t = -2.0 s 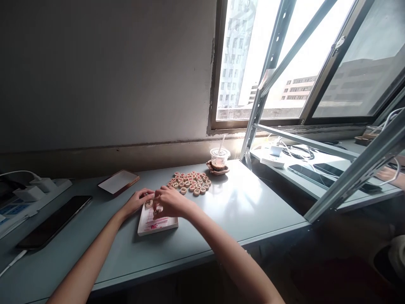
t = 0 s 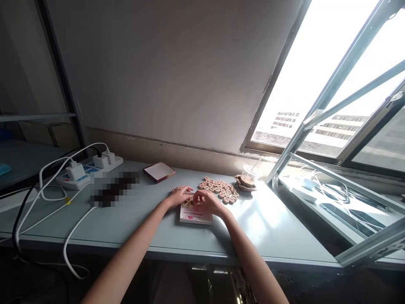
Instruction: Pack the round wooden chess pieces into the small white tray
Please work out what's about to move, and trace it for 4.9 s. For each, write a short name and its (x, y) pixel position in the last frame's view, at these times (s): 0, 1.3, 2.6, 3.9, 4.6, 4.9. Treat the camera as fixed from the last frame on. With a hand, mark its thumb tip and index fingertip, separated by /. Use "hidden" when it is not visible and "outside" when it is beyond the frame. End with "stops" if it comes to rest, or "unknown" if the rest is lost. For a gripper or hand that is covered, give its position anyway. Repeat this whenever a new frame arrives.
left hand: (192, 196)/(194, 192) (196, 197)/(196, 193) (200, 202)/(200, 195) stops
right hand: (197, 205)/(194, 202) (202, 204)/(199, 202) (205, 204)/(203, 198) (226, 201)/(226, 197) stops

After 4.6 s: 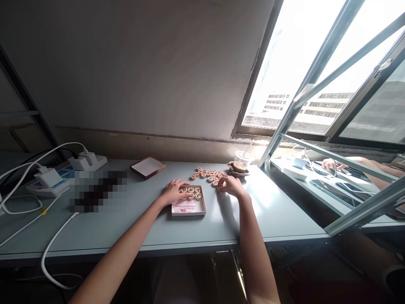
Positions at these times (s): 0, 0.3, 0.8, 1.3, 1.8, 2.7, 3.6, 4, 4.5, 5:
round wooden chess piece: (215, 183) (216, 185) (204, 189) (179, 196) (176, 203) stops
round wooden chess piece: hidden hidden hidden hidden (219, 184) (183, 204) stops
round wooden chess piece: hidden hidden hidden hidden hidden hidden (217, 185) (217, 194) (192, 200) (192, 200)
left hand: (191, 194)/(191, 186) (191, 194)/(190, 187) (188, 187)/(188, 186) (183, 185)/(185, 187) (184, 185)/(186, 187) (183, 184)/(185, 187) (182, 184)/(184, 187) (183, 185)/(184, 187) (186, 185)/(185, 188) (187, 185)/(186, 188)
right hand: (221, 190)/(220, 187) (220, 190)/(220, 187) (204, 193)/(202, 189) (177, 204)/(176, 200) (216, 187)/(215, 181) (182, 205)/(180, 201) (216, 189)/(216, 179) (217, 194)/(216, 192) (191, 206)/(192, 203) (195, 200)/(197, 203)

